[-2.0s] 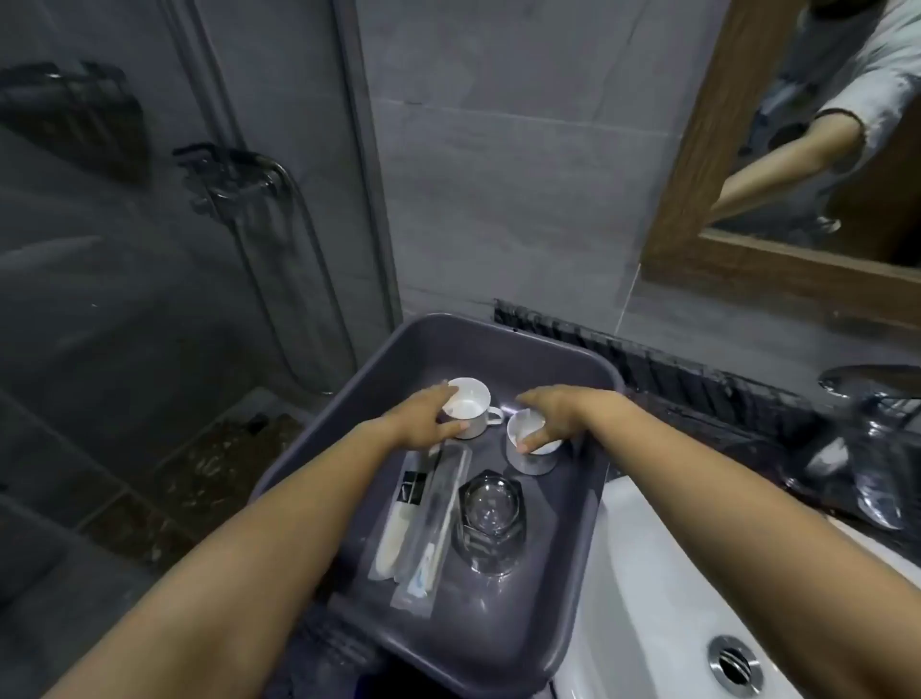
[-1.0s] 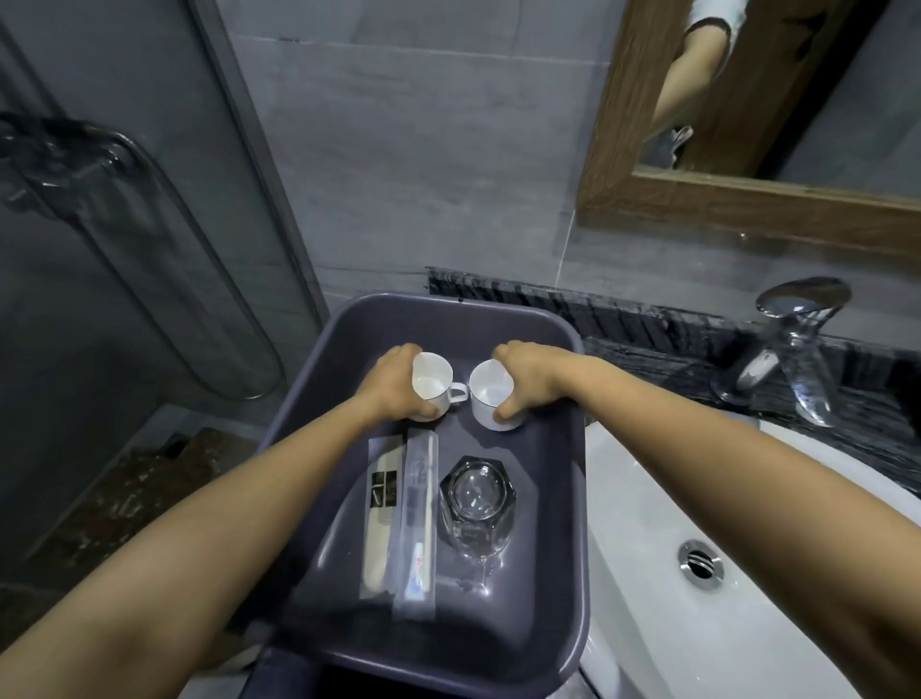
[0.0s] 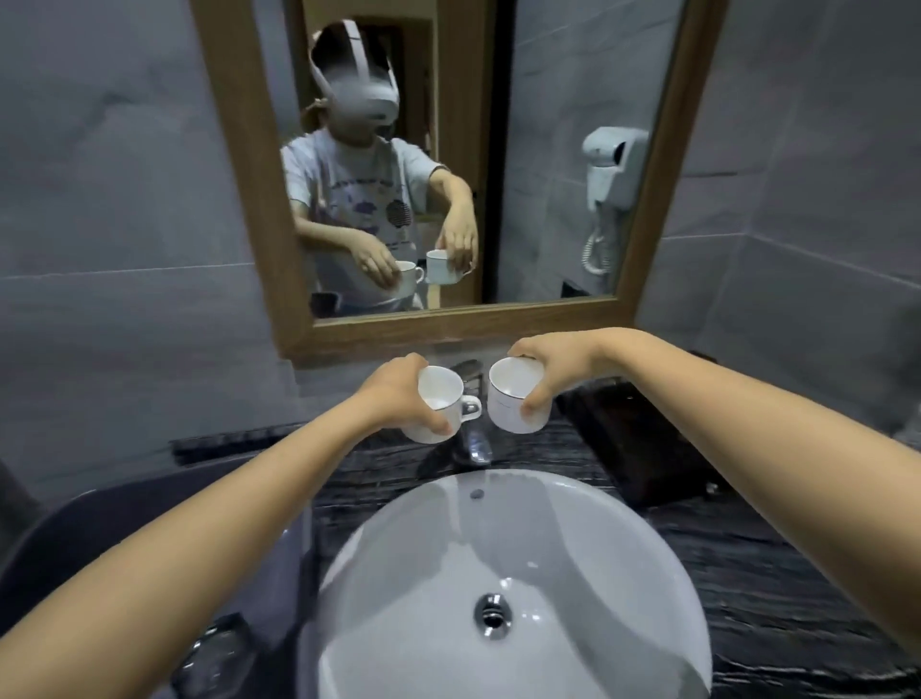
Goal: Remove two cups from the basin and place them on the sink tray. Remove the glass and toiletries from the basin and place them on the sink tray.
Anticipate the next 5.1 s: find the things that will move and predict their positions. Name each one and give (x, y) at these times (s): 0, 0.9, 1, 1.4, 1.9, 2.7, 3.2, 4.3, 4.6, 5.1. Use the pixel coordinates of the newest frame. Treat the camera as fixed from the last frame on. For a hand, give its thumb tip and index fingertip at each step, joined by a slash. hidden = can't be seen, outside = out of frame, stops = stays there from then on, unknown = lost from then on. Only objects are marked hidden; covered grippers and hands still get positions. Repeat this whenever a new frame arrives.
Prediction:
white ceramic cup: (436, 404) (663, 433) (667, 434) stops
white ceramic cup: (518, 395) (737, 427) stops
clear faceted glass: (216, 660) (216, 660) (216, 660) (216, 660) (216, 660) (216, 660) (216, 660) (216, 660) (216, 660) (218, 681)
left hand: (451, 425)/(427, 370) (689, 446)/(648, 414) (691, 446)/(649, 414) (695, 447)/(650, 409) (698, 449)/(647, 398) (632, 464)/(595, 421) (437, 491)/(421, 499) (137, 670)/(65, 669) (162, 670)/(78, 688) (165, 676)/(139, 685)
right hand: (521, 409)/(508, 362) (742, 443)/(727, 409) (744, 444)/(729, 409) (736, 441)/(727, 410) (727, 437)/(724, 403) (693, 452)/(706, 413) (498, 503)/(517, 488) outside/(151, 647) outside/(166, 630) outside/(195, 640)

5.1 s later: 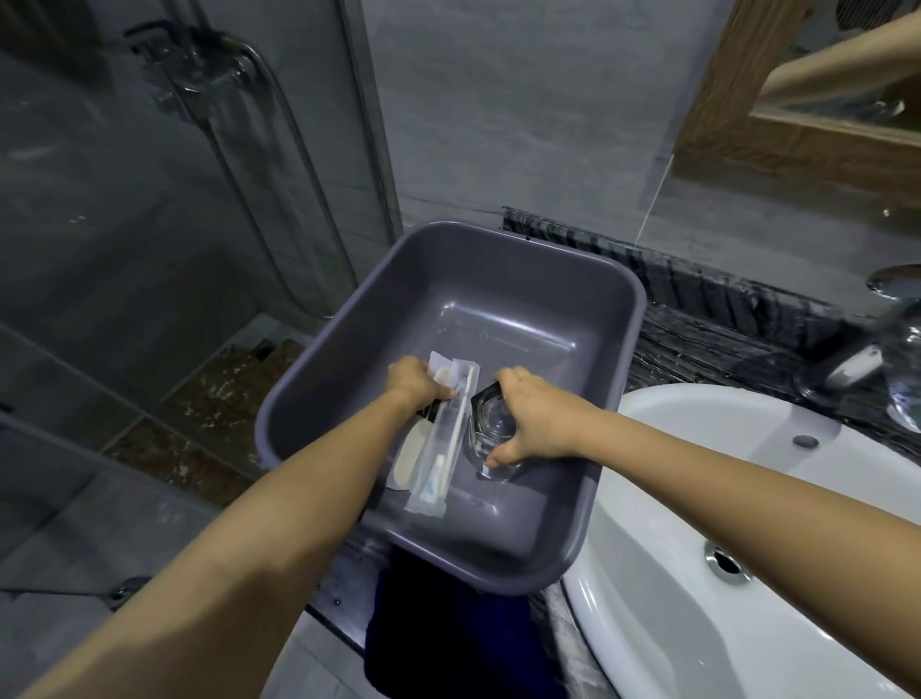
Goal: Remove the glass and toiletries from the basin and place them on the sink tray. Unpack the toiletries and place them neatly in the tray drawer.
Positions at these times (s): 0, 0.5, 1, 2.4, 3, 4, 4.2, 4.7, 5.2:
clear faceted glass: (495, 429) (502, 410) (571, 321) outside outside stops
wrapped cream comb packet: (417, 432) (414, 407) (442, 322) outside outside outside outside outside outside
wrapped toothbrush packet: (443, 437) (443, 418) (484, 325) outside outside outside outside outside outside
left hand: (456, 395)/(439, 388) (452, 369)/(447, 355) (496, 271)/(494, 257) outside outside outside outside outside outside
right hand: (482, 460)/(493, 390) (484, 424)/(500, 368) (552, 327)/(591, 248) outside outside outside outside outside outside

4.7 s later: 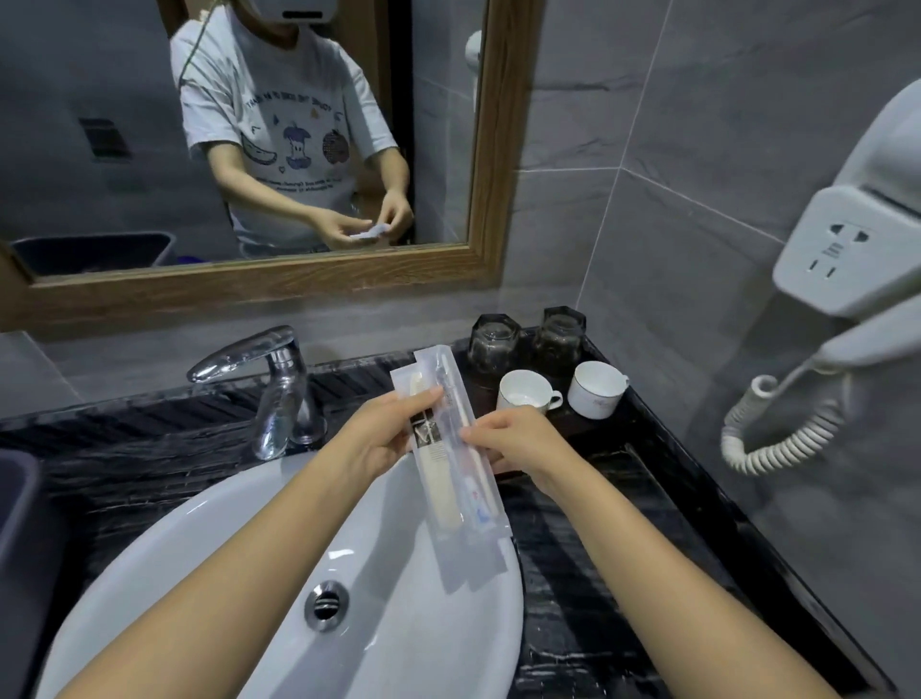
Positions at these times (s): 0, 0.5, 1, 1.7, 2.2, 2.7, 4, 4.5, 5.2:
wrapped cream comb packet: (432, 453) (443, 527) (468, 543) (501, 541) (523, 549) (552, 550) (530, 528) (514, 507) (497, 506)
wrapped toothbrush packet: (462, 441) (471, 513) (494, 522) (533, 525) (556, 533) (585, 532) (568, 499) (643, 499) (610, 486)
dark wooden tray drawer: (570, 440) (570, 440) (562, 448) (603, 494) (638, 539) (648, 543) stops
left hand: (443, 396)/(445, 393) (461, 470)/(458, 462) (477, 482)/(475, 476) (511, 479)/(514, 474) (535, 485)/(540, 478) (558, 481)/(564, 476) (534, 476)/(534, 470) (513, 453)/(520, 452) (492, 455)/(501, 455)
right hand: (460, 433)/(461, 444) (529, 476)/(532, 486) (555, 455)/(564, 456) (597, 510)/(605, 509) (626, 559)/(642, 563) (603, 531)/(590, 535) (572, 507)/(562, 500) (638, 493)/(636, 493) (611, 481)/(613, 481)

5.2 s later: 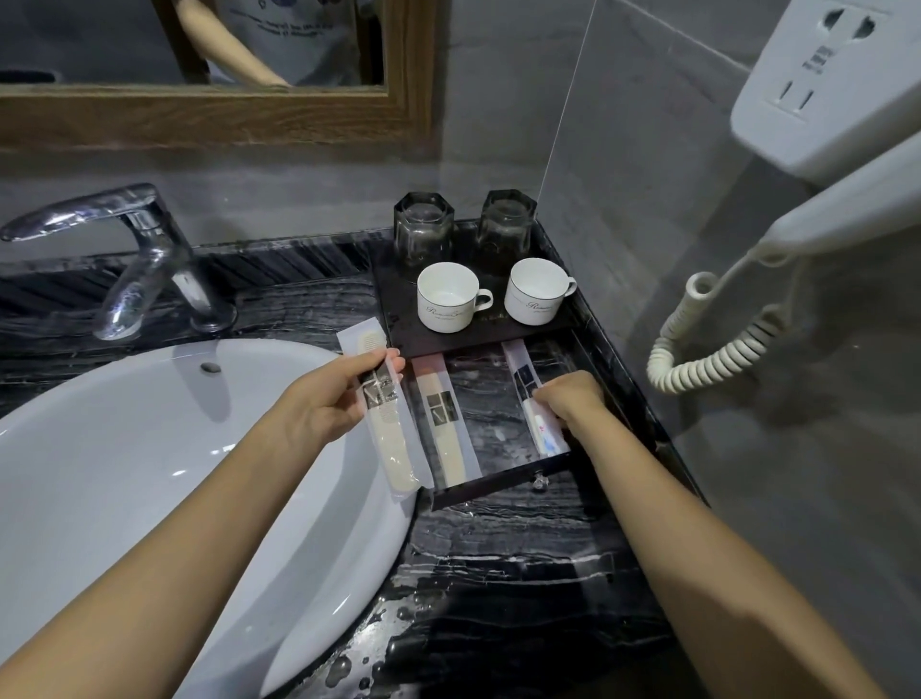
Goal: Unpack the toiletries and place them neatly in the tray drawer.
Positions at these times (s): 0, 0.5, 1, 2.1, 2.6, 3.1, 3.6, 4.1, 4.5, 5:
wrapped cream comb packet: (386, 409) (408, 411) (449, 404) (491, 401) (489, 406) (488, 406) (509, 408) stops
dark wooden tray drawer: (530, 460) (530, 460) (530, 460) (530, 460) (530, 460) (530, 460) (530, 460) (535, 460) (528, 420) (504, 373)
left hand: (389, 355)/(398, 354) (408, 357)/(416, 357) (449, 348)/(458, 349) (421, 357)/(419, 329) (423, 358)/(421, 326) (424, 361)/(421, 326) (429, 366)/(420, 328) (434, 370)/(418, 329) stops
right hand: (537, 393)/(543, 394) (538, 401)/(541, 399) (460, 407)/(454, 418) (503, 414)/(504, 410) (511, 423)/(503, 410) (526, 413)/(504, 395) (549, 436)/(551, 420) (526, 474)/(546, 474) (523, 434)/(532, 433) (497, 381)/(506, 380)

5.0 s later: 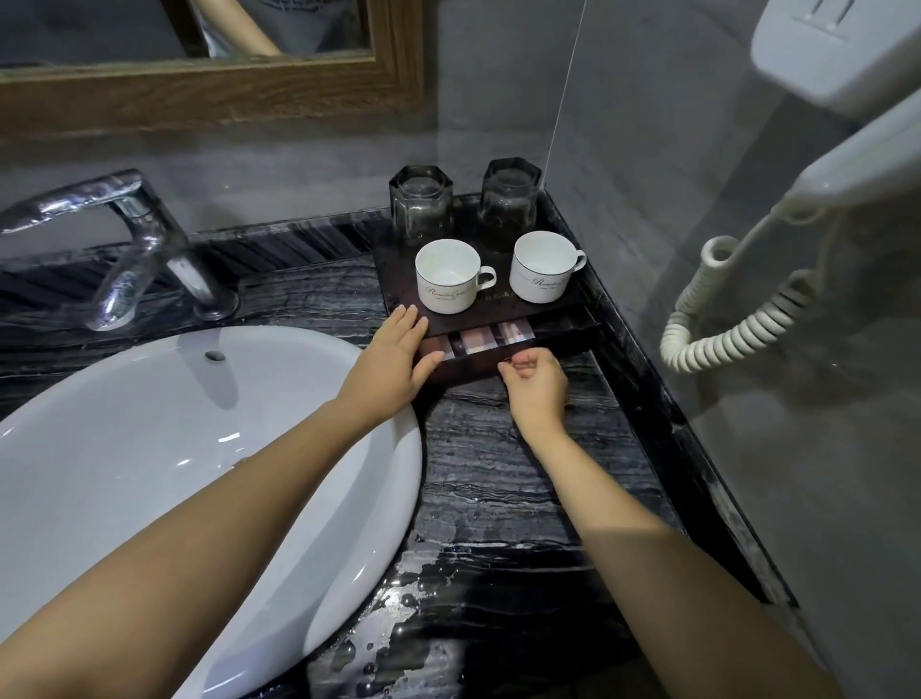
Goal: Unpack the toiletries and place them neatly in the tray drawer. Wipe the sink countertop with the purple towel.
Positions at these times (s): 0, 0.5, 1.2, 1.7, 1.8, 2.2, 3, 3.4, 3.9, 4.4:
dark wooden tray drawer: (511, 355) (506, 338) (498, 338) stops
left hand: (439, 351)/(420, 312) (451, 378)/(421, 316) (433, 382)/(417, 323) (228, 491)/(231, 442) (133, 546)/(153, 499) outside outside outside outside outside
right hand: (504, 363)/(514, 362) (497, 346)/(507, 345) (471, 360)/(510, 339) (323, 462)/(361, 424) (259, 499)/(308, 461) outside outside outside outside outside

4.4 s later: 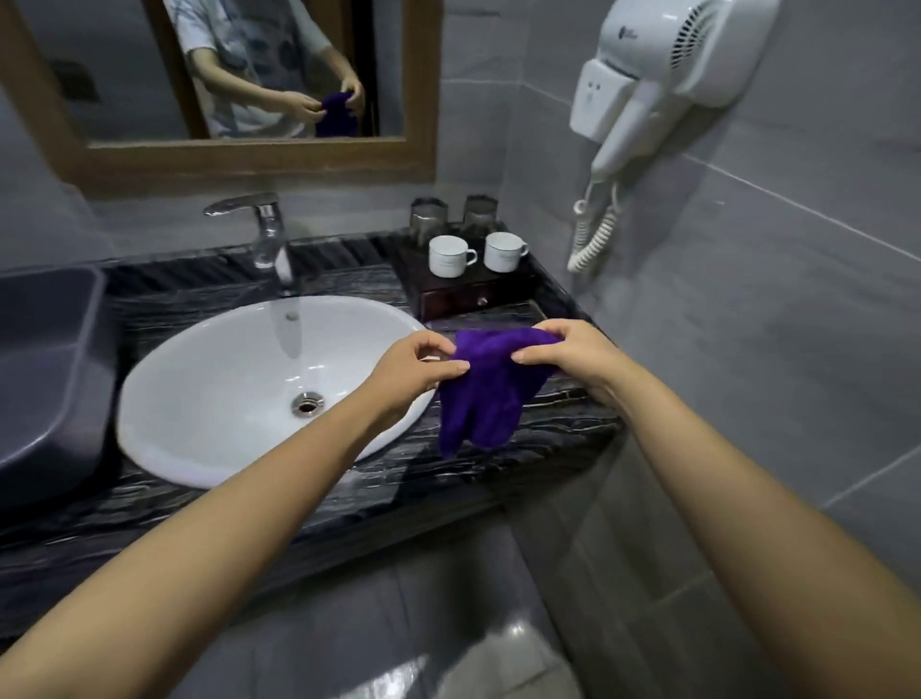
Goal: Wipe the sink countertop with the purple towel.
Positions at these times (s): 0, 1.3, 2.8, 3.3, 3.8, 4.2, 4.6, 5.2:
purple towel: (489, 383) (604, 364) (508, 344) (478, 353) (477, 381) (467, 410) (461, 409) (454, 411)
left hand: (466, 371)/(455, 354) (565, 348)/(569, 333) (440, 370)/(435, 343) (440, 366)/(436, 337) (410, 413)/(400, 379) (414, 415)/(396, 388) (386, 429)/(367, 401) (379, 430)/(367, 399)
right hand: (511, 362)/(515, 346) (635, 341)/(627, 325) (485, 356)/(478, 338) (458, 365)/(446, 345) (454, 393)/(443, 368) (435, 417)/(440, 387) (438, 424)/(435, 388) (426, 414)/(438, 387)

